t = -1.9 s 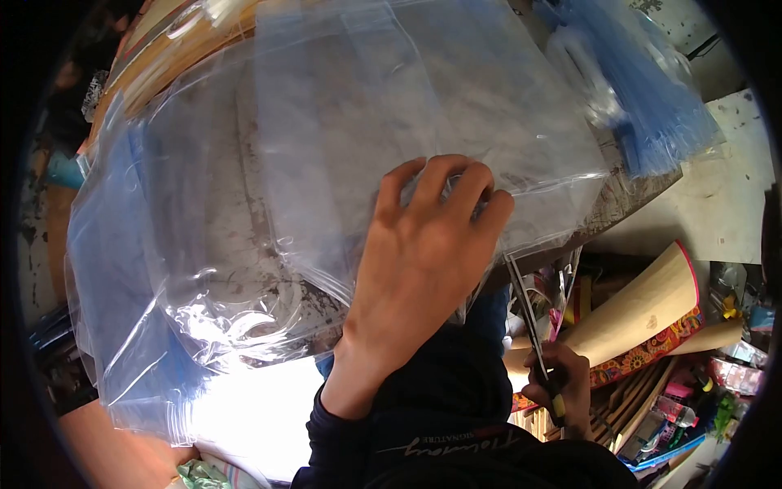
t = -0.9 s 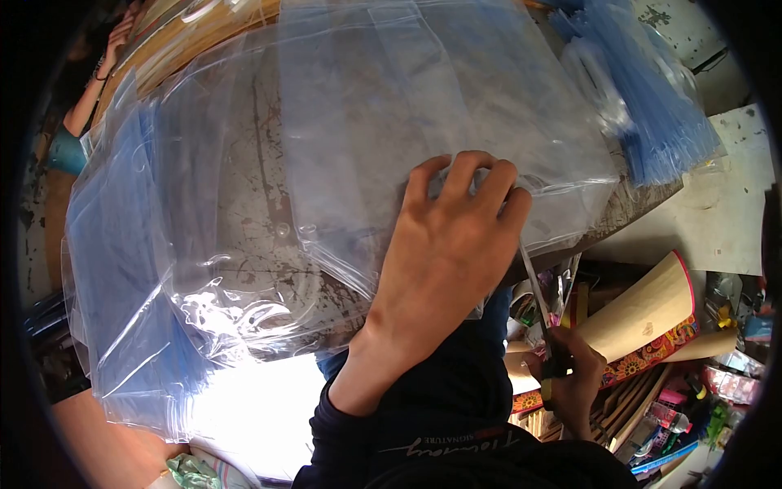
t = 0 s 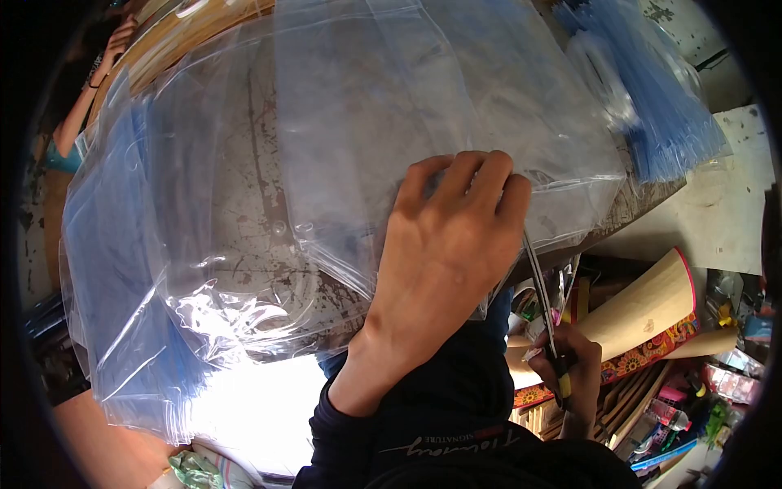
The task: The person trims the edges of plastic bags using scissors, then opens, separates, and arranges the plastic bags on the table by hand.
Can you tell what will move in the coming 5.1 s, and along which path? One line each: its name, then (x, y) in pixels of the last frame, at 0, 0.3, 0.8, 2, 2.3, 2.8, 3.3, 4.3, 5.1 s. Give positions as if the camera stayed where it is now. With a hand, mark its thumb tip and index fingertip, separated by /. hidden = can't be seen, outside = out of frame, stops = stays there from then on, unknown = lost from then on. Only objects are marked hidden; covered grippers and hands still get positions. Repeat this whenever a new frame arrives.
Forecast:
black-handled scissors: (549, 330) (548, 326) (552, 317) (550, 317) (648, 282) (629, 140) (624, 145) stops
clear plastic bag: (332, 181) (333, 179) (332, 175) (331, 177) (329, 176) (326, 177) (324, 167) (314, 162) (306, 149)
left hand: (501, 205)/(502, 199) (501, 205)/(502, 199) (488, 198)/(498, 191) (484, 208)/(503, 197) (526, 241)/(520, 207) (496, 289)/(509, 260) (498, 288)/(502, 284) (500, 298)/(498, 295) (499, 290)/(501, 286)
right hand: (522, 366)/(540, 342) (526, 372)/(542, 344) (533, 352)/(557, 331) (531, 362)/(545, 337) (616, 305)/(632, 283) (624, 183)/(640, 157) (565, 265)/(563, 235) (538, 267)/(529, 258) (536, 158)/(542, 137)

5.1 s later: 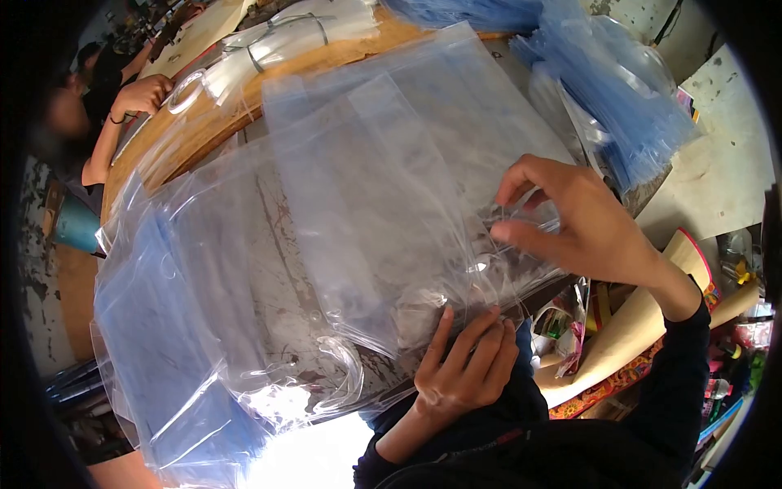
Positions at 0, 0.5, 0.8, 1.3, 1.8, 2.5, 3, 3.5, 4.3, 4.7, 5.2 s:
clear plastic bag: (324, 251) (323, 250) (320, 251) (328, 248) (328, 247) (320, 243) (338, 250) (354, 237) (427, 173) (431, 177) (444, 178)
left hand: (503, 333)/(504, 329) (502, 334)/(504, 328) (502, 334)/(503, 330) (502, 334)/(502, 330) (501, 331)/(503, 327) (496, 335)/(495, 340) (517, 371)/(518, 380) (536, 378)/(537, 369) (495, 392)/(468, 348) (451, 371)/(431, 332) (260, 382)/(202, 370)
right hand: (511, 223)/(514, 202) (505, 245)/(510, 234) (471, 54)/(482, 50) (522, 315)/(536, 291) (532, 276)/(528, 258) (592, 333)/(569, 327) (522, 294)/(521, 269) (551, 270)/(534, 272) (572, 114)/(565, 123) (592, 129)/(590, 123) (629, 295)/(627, 293)

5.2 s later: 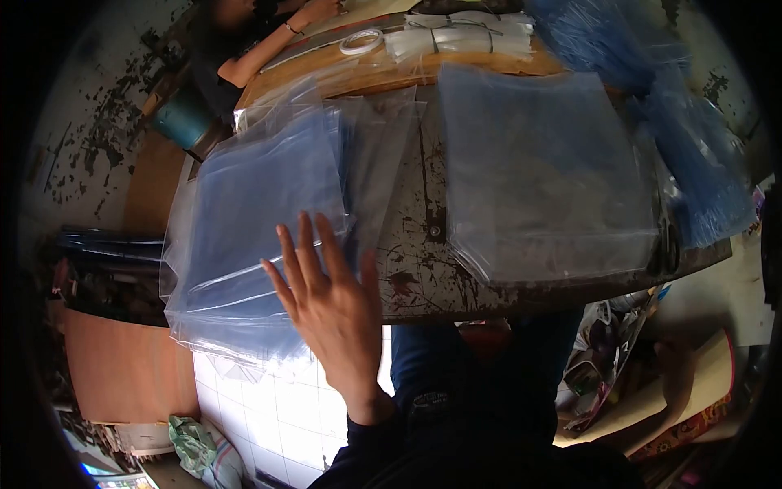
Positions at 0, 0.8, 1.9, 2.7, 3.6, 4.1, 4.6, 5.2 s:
clear plastic bag: (263, 226) (473, 200) (507, 198) (495, 196) (491, 195) (494, 196) (493, 196) (488, 190)
left hand: (372, 257)/(337, 218) (503, 325)/(493, 325) (539, 299)/(544, 292) (524, 302)/(534, 292) (523, 291)/(527, 302) (534, 300)/(538, 292) stops
right hand: (664, 343)/(663, 342) (586, 348)/(584, 297) (549, 313)/(563, 290) (534, 313)/(553, 291) (525, 324)/(530, 322) (535, 315)/(553, 310) (537, 313)/(552, 305) (536, 313)/(555, 301)

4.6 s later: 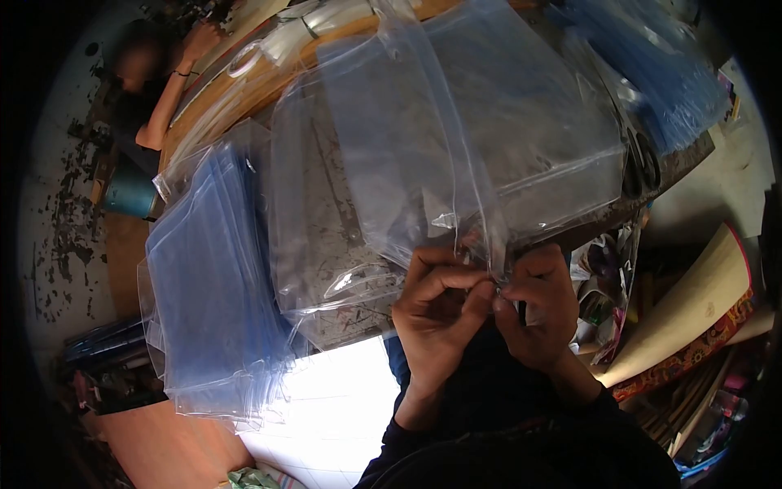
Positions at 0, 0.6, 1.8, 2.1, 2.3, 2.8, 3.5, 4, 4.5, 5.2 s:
clear plastic bag: (381, 183) (377, 178) (382, 172) (383, 166) (380, 172) (430, 171) outside hidden hidden hidden
left hand: (488, 289)/(488, 280) (487, 288)/(486, 273) (493, 285)/(480, 274) (494, 289)/(481, 286) (500, 299)/(489, 294) (587, 363)/(599, 349) (427, 284)/(383, 253) (426, 314)/(424, 298) (437, 286)/(435, 271) (433, 322)/(425, 283)
right hand: (493, 295)/(503, 287) (492, 294)/(509, 279) (526, 274)/(530, 266) (516, 274)/(521, 270) (512, 283)/(519, 271) (608, 289)/(574, 231) unknown

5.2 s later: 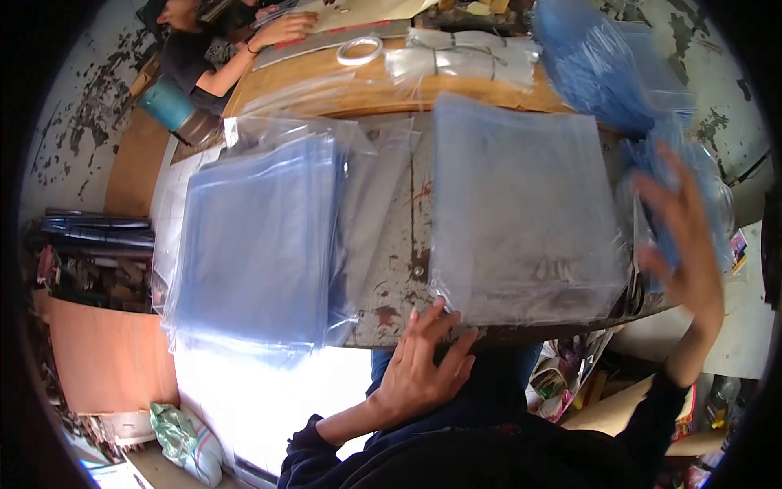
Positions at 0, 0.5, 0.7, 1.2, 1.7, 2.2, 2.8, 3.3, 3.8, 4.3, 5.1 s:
clear plastic bag: (254, 244) (254, 244) (258, 248) (256, 263) (416, 266) (444, 257) (443, 263) (427, 257) (493, 272) (528, 287) (539, 270)
left hand: (457, 356)/(468, 331) (292, 335)/(276, 323) (280, 331)/(269, 341) (248, 344)/(253, 363) (515, 391)/(509, 392) (517, 387)/(522, 334) (506, 390)/(514, 333) (502, 387)/(512, 337) (411, 387)/(345, 357) (456, 387)/(447, 383) (466, 388)/(471, 381)
right hand: (643, 245)/(644, 184) (532, 400)/(524, 347) (503, 414)/(486, 369) (486, 401)/(472, 373) (521, 353)/(516, 323) (537, 340)/(538, 320) (518, 367)/(524, 360) (516, 359)/(522, 352) (594, 346)/(585, 351) stops

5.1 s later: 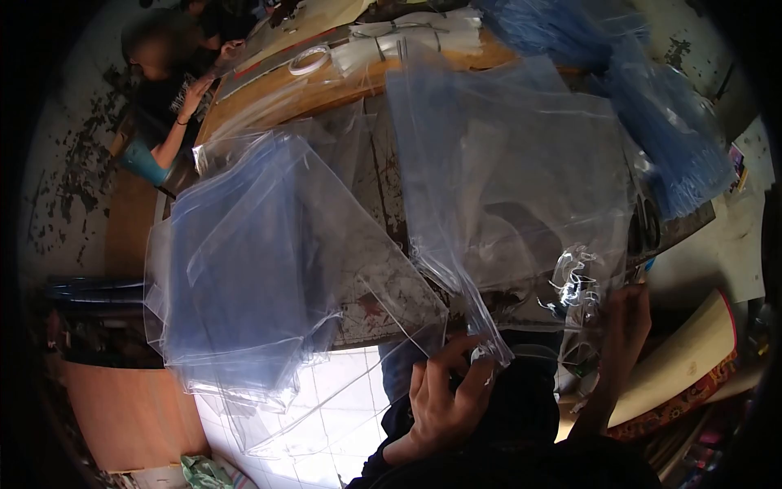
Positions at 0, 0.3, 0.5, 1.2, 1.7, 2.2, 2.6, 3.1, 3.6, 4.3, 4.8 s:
clear plastic bag: (532, 214) (525, 195) (514, 171) (520, 180) stops
clear plastic bag: (299, 287) (299, 287) (299, 287) (290, 290) (304, 294) (362, 296) (363, 288) (372, 285) (362, 284) (531, 267) (513, 252)
left hand: (481, 371)/(480, 358) (475, 359)/(413, 332) (477, 365)/(416, 314) (365, 394)/(354, 358) (484, 431)/(410, 386) (497, 349)/(483, 338) (478, 342)/(480, 335) (476, 343)/(480, 334) (389, 416)/(347, 403) (478, 419)/(505, 430) (508, 383)/(544, 372)
right hand: (617, 293)/(618, 297) (664, 249)/(662, 255) (649, 175)/(650, 177) (442, 344)/(439, 314) (478, 394)/(470, 328) (513, 363)/(497, 329) (526, 332)/(512, 325) (527, 325)/(502, 322) (524, 326)/(510, 300) (603, 299)/(600, 271) (594, 301)/(585, 277)

